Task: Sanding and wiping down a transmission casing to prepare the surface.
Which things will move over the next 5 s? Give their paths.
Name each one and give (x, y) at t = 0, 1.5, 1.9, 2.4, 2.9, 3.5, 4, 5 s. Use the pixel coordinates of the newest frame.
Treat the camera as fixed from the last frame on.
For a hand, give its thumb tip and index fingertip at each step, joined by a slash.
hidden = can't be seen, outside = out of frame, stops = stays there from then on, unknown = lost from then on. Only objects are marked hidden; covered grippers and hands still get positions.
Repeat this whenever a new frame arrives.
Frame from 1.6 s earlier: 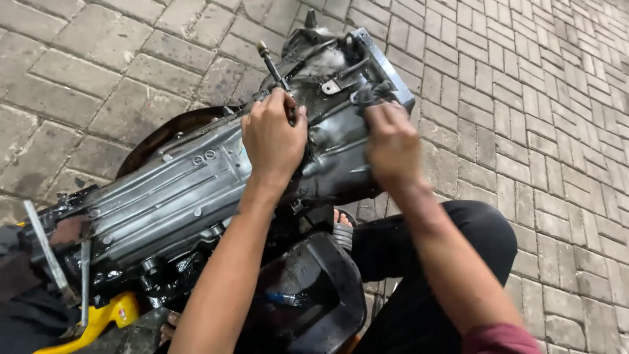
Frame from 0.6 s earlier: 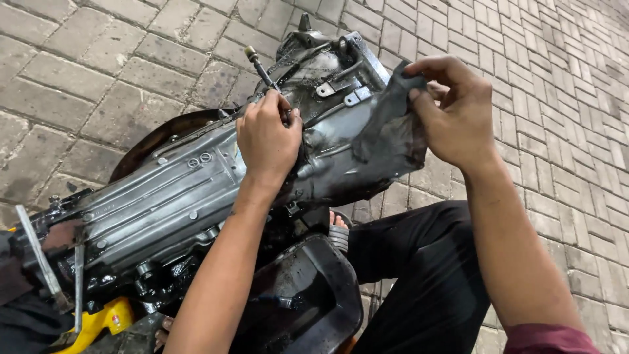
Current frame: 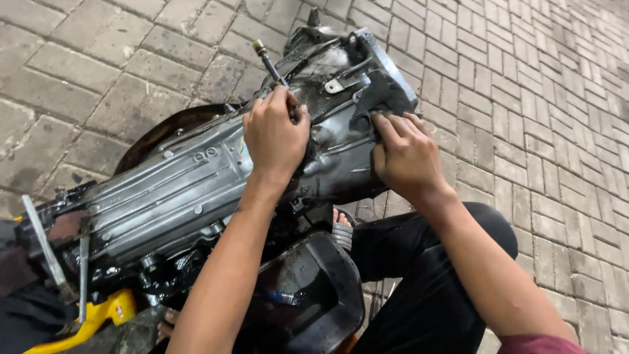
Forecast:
dark grey sandpaper sheet: (375, 100) (367, 101) (377, 105) (325, 136) (333, 126) (348, 130) (340, 137) (347, 135)
black hose with metal fittings: (284, 86) (274, 88) (274, 88) (275, 88) (272, 89) (262, 98) (259, 97) (252, 100)
left hand: (302, 108)/(297, 109) (297, 111)/(292, 110) (299, 110)/(291, 110) (299, 110)/(290, 107) (297, 111)/(287, 110) (285, 110)/(281, 111) (285, 112)/(280, 113) (282, 113)/(275, 113)
right hand: (383, 142)/(374, 117) (349, 115)/(369, 101) (383, 131)/(374, 123) (333, 175)/(323, 163) (336, 163)/(322, 137) (359, 146)/(349, 134) (360, 149)/(347, 131) (375, 136)/(360, 116)

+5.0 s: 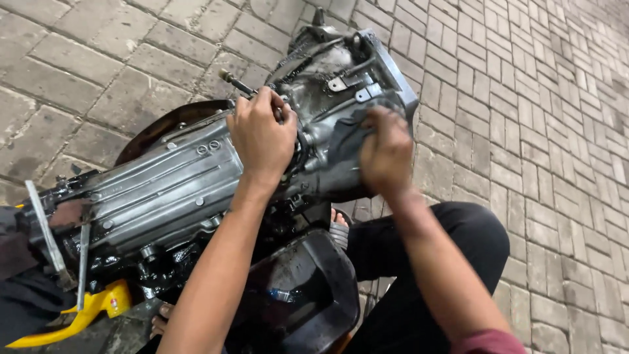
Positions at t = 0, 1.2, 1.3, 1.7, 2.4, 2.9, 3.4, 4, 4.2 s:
dark grey sandpaper sheet: (350, 134) (361, 119) (373, 114) (330, 131) (359, 154) (356, 164) (391, 176) (345, 180) (325, 189)
right hand: (377, 135)/(363, 115) (374, 126)/(369, 115) (361, 140)/(351, 133) (326, 158)/(313, 150) (339, 173)/(345, 151) (348, 179)/(347, 153) (389, 167)/(381, 153) (331, 204)/(330, 188) (311, 201)/(306, 176)

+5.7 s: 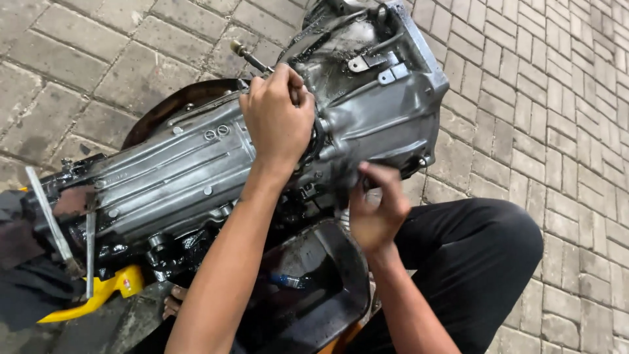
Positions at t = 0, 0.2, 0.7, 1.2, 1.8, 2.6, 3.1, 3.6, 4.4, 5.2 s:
dark grey sandpaper sheet: (349, 179) (326, 133) (343, 147) (307, 139) (294, 160) (242, 180) (257, 223) (225, 316) (277, 150) (273, 155)
black hose with metal fittings: (270, 73) (268, 73) (339, 90) (370, 100) stops
left hand: (301, 93)/(301, 90) (297, 93)/(298, 90) (337, 95)/(327, 117) (314, 145)/(317, 138) (288, 170)/(286, 172) (223, 195)/(208, 192) (171, 221)/(177, 231) (210, 250)/(209, 263) (267, 159)/(268, 152) (79, 114)/(49, 92)
right hand: (360, 173)/(356, 165) (334, 142)/(328, 131) (342, 152)/(339, 138) (334, 146)/(340, 131) (333, 143)/(339, 121) (342, 139)/(347, 121) (318, 176)/(318, 140) outside/(262, 347) (278, 157)/(278, 143) (294, 181)/(288, 178)

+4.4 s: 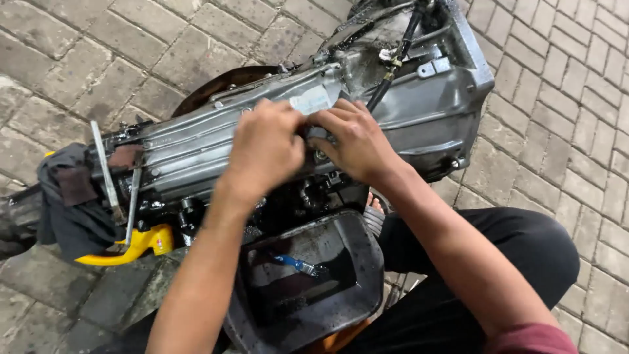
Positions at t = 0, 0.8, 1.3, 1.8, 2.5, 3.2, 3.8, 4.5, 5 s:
dark grey sandpaper sheet: (310, 133) (305, 133) (283, 192) (446, 172) (466, 61) (458, 71) (461, 56) (464, 79) (436, 24)
black hose with metal fittings: (391, 73) (391, 73) (391, 73) (419, 88) (354, 50) (322, 57) (326, 56) (322, 59) (325, 50)
left hand: (299, 141)/(301, 134) (141, 72)/(120, 52) (163, 175)/(171, 153) (367, 138)/(352, 127) (362, 93)/(345, 98) (345, 88)/(336, 104) (343, 89)/(335, 103) (339, 91)/(328, 108) (342, 91)/(334, 103)
right hand: (309, 139)/(311, 125) (321, 161)/(315, 157) (283, 218)/(268, 206) (488, 182)/(499, 158) (433, 96)/(433, 41) (426, 100)/(416, 62) (451, 79)/(452, 42) (462, 52)/(467, 40) outside

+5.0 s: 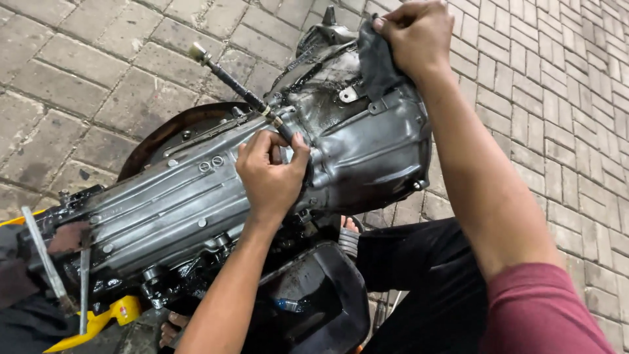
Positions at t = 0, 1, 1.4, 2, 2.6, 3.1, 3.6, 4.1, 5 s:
dark grey sandpaper sheet: (377, 61) (407, 87) (402, 96) (436, 153) (423, 162) (432, 119) (427, 111) (429, 122) (437, 131)
right hand: (373, 21)/(379, 18) (413, 79)/(419, 86) (398, 58)/(418, 76) (449, 142)/(449, 137) (436, 169)/(425, 164) (437, 135)/(432, 126) (441, 127)/(431, 118) (439, 136)/(431, 131) (441, 126)/(442, 123)

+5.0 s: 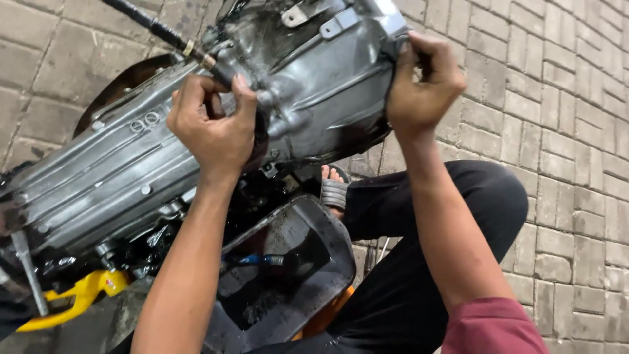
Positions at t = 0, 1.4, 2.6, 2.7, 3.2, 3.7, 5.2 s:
dark grey sandpaper sheet: (401, 51) (388, 73) (383, 40) (378, 40) (325, 99) outside (379, 11)
black hose with metal fittings: (199, 55) (196, 60) (198, 61) (196, 59) (204, 57) (205, 60) (192, 70)
left hand: (238, 75)/(229, 96) (236, 78)/(225, 101) (237, 82)/(229, 97) (236, 81)/(228, 96) (243, 81)/(231, 95) (242, 83)/(230, 99) (233, 88)/(226, 101)
right hand: (405, 43)/(407, 39) (383, 94)/(403, 64) (361, 77)/(357, 42) (364, 76)/(355, 46) (334, 97)/(319, 88) outside (399, 15)/(380, 15)

